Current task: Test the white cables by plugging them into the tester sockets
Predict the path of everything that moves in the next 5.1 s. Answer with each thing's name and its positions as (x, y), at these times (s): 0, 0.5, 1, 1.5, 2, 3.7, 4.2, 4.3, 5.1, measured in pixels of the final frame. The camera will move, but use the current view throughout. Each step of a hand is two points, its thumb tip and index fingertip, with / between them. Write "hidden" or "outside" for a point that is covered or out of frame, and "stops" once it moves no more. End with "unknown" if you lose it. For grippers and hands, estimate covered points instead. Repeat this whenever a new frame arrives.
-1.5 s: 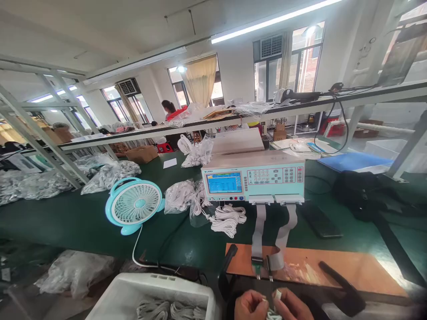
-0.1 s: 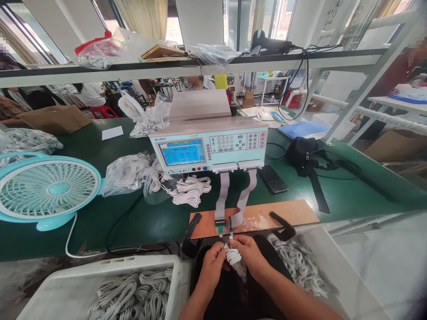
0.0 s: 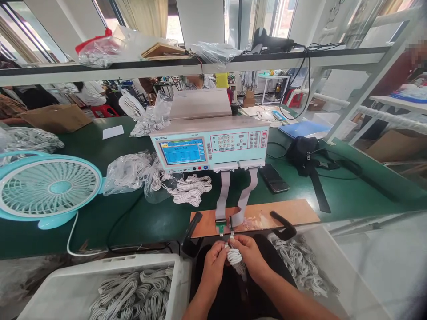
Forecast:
coiled white cable: hidden hidden hidden hidden hidden (208, 273) (219, 279) (221, 281) (239, 292)
left hand: (229, 247)/(227, 258) (231, 247)/(230, 258) (228, 243)/(231, 253) (224, 240)/(227, 249) (222, 239)/(226, 249) (211, 251)/(215, 257) unknown

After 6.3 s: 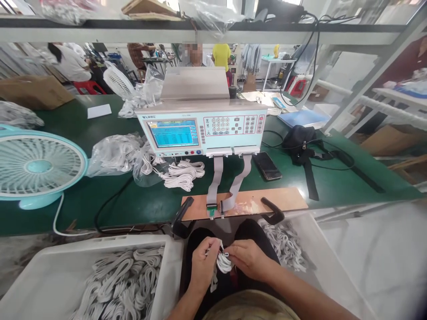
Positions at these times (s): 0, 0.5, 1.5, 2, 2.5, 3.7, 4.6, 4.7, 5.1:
coiled white cable: (224, 262) (225, 241) (222, 238) (223, 237) (223, 239) (253, 250) hidden hidden hidden
coiled white cable: (213, 280) (209, 272) (203, 260) (202, 257) (212, 256) (221, 264) (223, 261) (223, 256) (223, 239)
left hand: (219, 242)/(221, 249) (216, 236)/(218, 229) (214, 225)/(216, 234) (213, 222)/(213, 234) (213, 222)/(216, 231) (219, 227)/(223, 235) (214, 235)/(221, 233) (218, 234)/(220, 232) (217, 228)/(219, 229)
right hand: (231, 259)/(222, 257) (225, 223)/(224, 230) (222, 222)/(222, 227) (221, 219)/(222, 225) (222, 219)/(221, 225) (246, 232)/(251, 238) (227, 250)/(225, 256) (225, 242)/(225, 250) (225, 223)/(226, 229)

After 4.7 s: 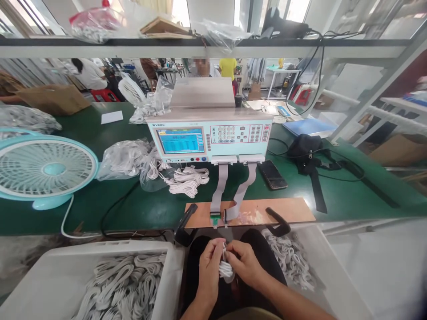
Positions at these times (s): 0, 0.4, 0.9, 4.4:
coiled white cable: (226, 268) (226, 250) (226, 251) hidden
left hand: (221, 245)/(223, 242) (220, 238)/(222, 239) (215, 235)/(219, 242) (237, 280)/(231, 278)
right hand: (228, 253)/(228, 262) (229, 233)/(230, 240) (226, 229)/(227, 237) (252, 267)/(244, 261)

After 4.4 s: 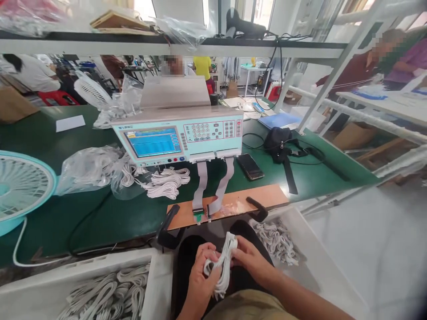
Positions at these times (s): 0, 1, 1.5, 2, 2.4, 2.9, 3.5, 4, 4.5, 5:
coiled white cable: (225, 263) (208, 271) (212, 244) (212, 245) (209, 244) (209, 243) (208, 241) (227, 255) hidden hidden
coiled white cable: (210, 268) (202, 283) (201, 270) (181, 271) (190, 266) (195, 265) (202, 265) (208, 265) (218, 262) (213, 270)
left hand: (221, 266)/(216, 265) (205, 247)/(206, 245) (206, 232)/(207, 233) (201, 232)/(201, 245) (199, 227)/(202, 238) (200, 226)/(203, 237) (200, 222)/(201, 233) (205, 233)/(211, 235) (212, 249)/(213, 241) (212, 261)/(212, 259)
right hand: (233, 251)/(227, 248) (215, 268)/(208, 267) (210, 227)/(211, 235) (206, 224)/(209, 230) (207, 224)/(209, 230) (207, 223)/(206, 229) (207, 224)/(205, 230) (225, 231)/(229, 239) (217, 271)/(217, 261) (219, 262)/(222, 265)

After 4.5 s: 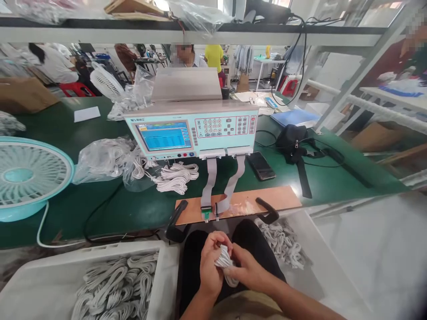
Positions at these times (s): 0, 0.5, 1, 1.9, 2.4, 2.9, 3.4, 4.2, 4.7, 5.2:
coiled white cable: (226, 264) (221, 271) (214, 272) (218, 243) (216, 240) (212, 241) (213, 239) (212, 241) (214, 249) hidden
coiled white cable: hidden hidden hidden hidden hidden hidden hidden hidden (199, 247) (220, 259)
coiled white cable: hidden hidden hidden hidden hidden hidden hidden hidden (196, 281) (232, 293)
left hand: (220, 250)/(222, 242) (220, 263)/(220, 260) (213, 265)/(215, 263) (213, 230)/(216, 233) (209, 226)/(211, 235) (209, 224)/(214, 230) (112, 288)/(111, 278) unknown
right hand: (225, 273)/(225, 262) (227, 264)/(229, 266) (217, 269)/(223, 267) (218, 224)/(218, 231) (215, 222)/(215, 227) (215, 223)/(213, 226) (211, 227)/(212, 224) (212, 223)/(211, 225) (215, 233)/(218, 238) (244, 253)/(240, 253)

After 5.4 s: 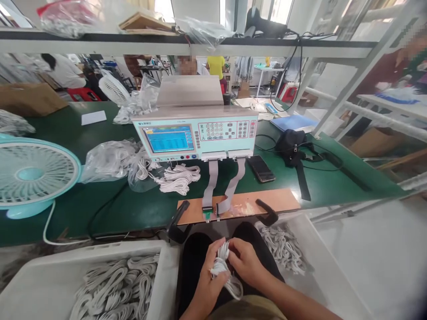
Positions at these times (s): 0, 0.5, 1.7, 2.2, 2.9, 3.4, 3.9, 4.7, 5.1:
coiled white cable: (222, 259) (214, 254) (220, 243) (218, 241) (212, 242) (212, 237) (223, 238) hidden hidden
coiled white cable: (232, 285) (173, 265) (207, 270) (205, 265) (206, 265) hidden hidden (234, 258) hidden
left hand: (226, 273)/(225, 242) (214, 254)/(219, 245) (215, 231)/(216, 238) (208, 228)/(210, 238) (207, 227)/(210, 234) (208, 223)/(208, 231) (217, 231)/(216, 238) (225, 245)/(224, 248) unknown
right hand: (229, 252)/(226, 256) (219, 239)/(217, 241) (217, 225)/(216, 231) (216, 221)/(215, 229) (215, 221)/(213, 230) (214, 225)/(213, 230) (223, 229)/(226, 235) (234, 241)/(227, 246) (250, 239)/(245, 231)

